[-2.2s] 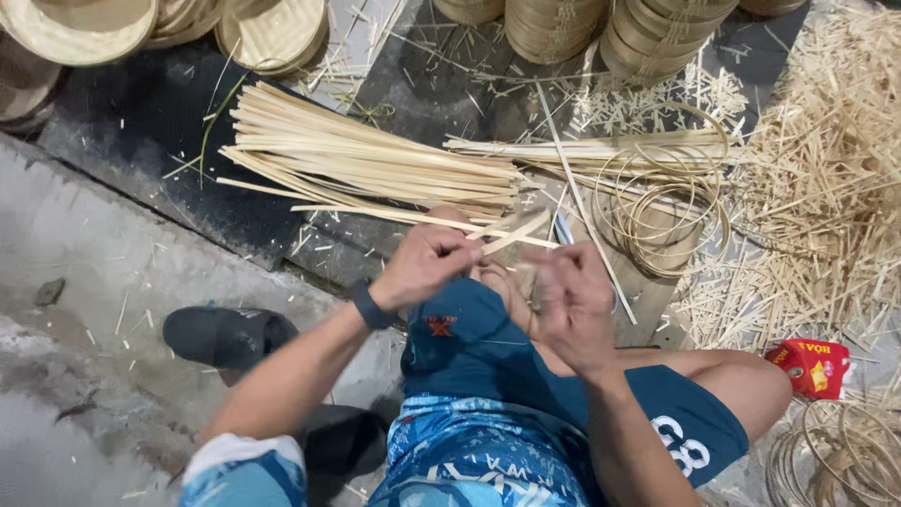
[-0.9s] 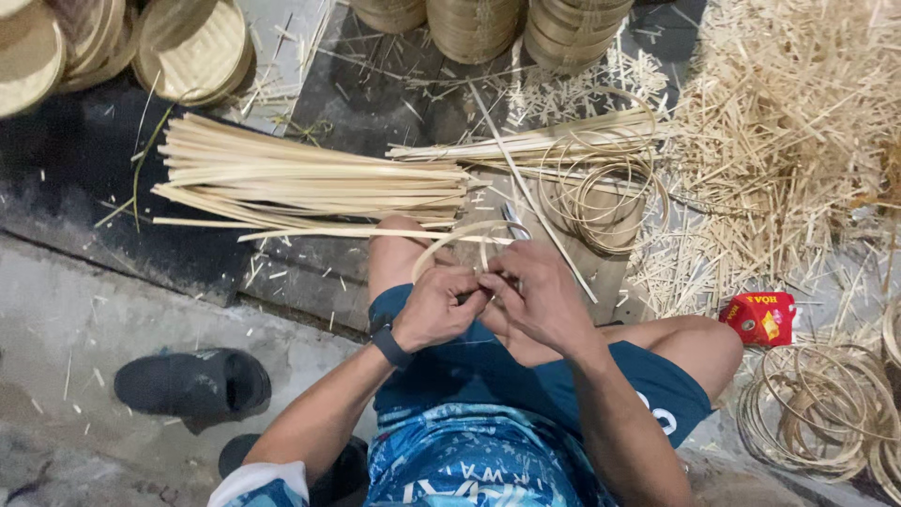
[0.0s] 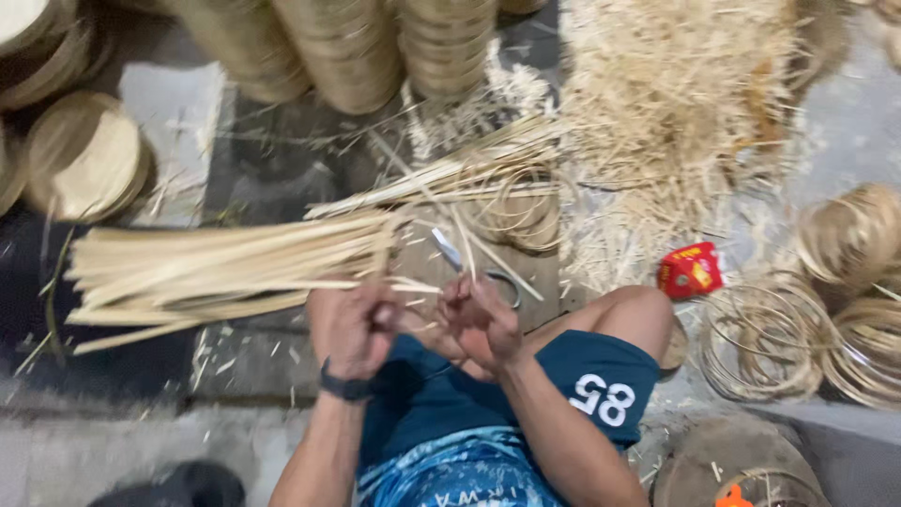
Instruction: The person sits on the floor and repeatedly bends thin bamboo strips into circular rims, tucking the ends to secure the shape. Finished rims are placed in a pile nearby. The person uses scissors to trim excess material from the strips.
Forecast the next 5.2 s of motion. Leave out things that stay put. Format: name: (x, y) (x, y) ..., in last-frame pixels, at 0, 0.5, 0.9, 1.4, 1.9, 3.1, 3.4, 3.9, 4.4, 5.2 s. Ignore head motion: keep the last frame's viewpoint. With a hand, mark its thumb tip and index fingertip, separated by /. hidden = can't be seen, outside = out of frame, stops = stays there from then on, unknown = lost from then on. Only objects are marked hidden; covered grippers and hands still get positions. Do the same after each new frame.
thin bamboo strip: (381, 253) (426, 240) (444, 255) (445, 256) (493, 274) (416, 245) (475, 264) (511, 247) (471, 414) (446, 337)
left hand: (378, 285)/(396, 284) (415, 276)/(424, 293) (434, 282)/(437, 275) (421, 282)/(427, 283) (461, 304)/(470, 308) (443, 294)/(461, 286) (421, 267)/(422, 238) (458, 275)/(454, 262) (433, 297)/(438, 294) (448, 288)/(458, 293)
right hand: (480, 284)/(464, 291) (563, 278)/(548, 262) (517, 278)/(519, 265) (448, 334)/(447, 325) (458, 277)/(450, 287) (461, 289)/(460, 273) (474, 314)/(460, 304) (464, 268)/(447, 264) (435, 313)/(434, 305) (465, 293)/(467, 283)

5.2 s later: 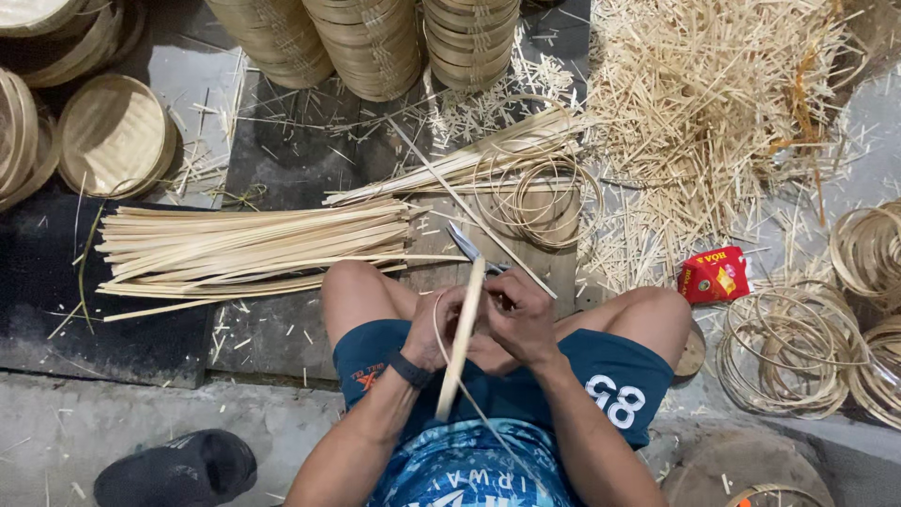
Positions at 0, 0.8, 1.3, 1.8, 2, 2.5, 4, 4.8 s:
thin bamboo strip: (460, 338) (471, 287) (482, 303) (371, 171) (415, 225) (438, 347) (468, 351) (466, 343)
threadlike bamboo sliver: hidden hidden hidden hidden (544, 381) (540, 409) stops
left hand: (464, 289)/(474, 294) (439, 302)/(438, 290) (418, 306)/(424, 297) (404, 299)/(413, 285) (395, 278)/(391, 269) (432, 292)/(451, 321) (416, 248)/(413, 278) (417, 234)/(422, 261)
right hand: (482, 294)/(484, 284) (450, 300)/(447, 307) (423, 367)/(445, 383) (593, 328)/(577, 340) (618, 286)/(609, 279) (459, 339)/(457, 327) (543, 257)/(516, 282) (566, 252)/(545, 269)

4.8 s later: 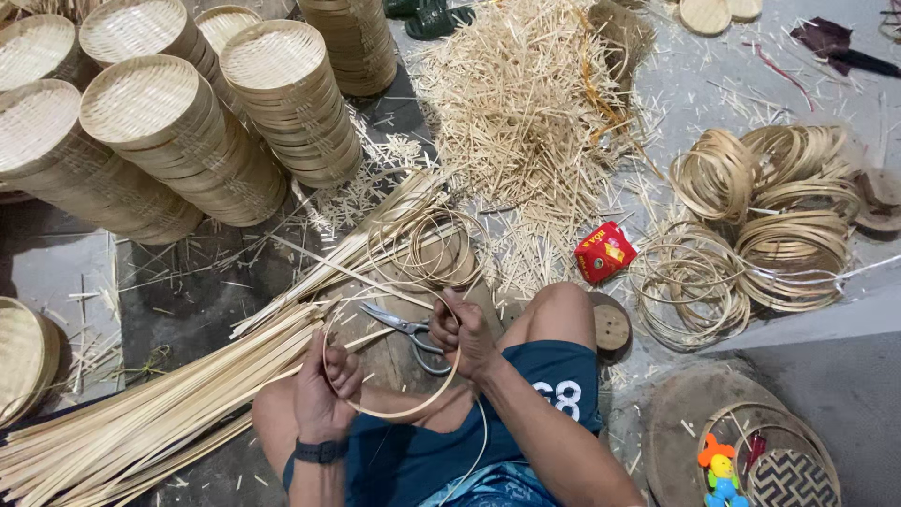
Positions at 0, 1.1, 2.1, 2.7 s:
thin bamboo strip: (394, 414) (423, 408) (213, 454) (162, 484)
left hand: (312, 333)/(325, 356) (339, 324)/(351, 342) (233, 399)/(235, 405) (200, 398)/(196, 397)
right hand: (452, 291)/(441, 313) (448, 281)/(438, 303) (435, 336)/(433, 344) (406, 331)/(402, 330)

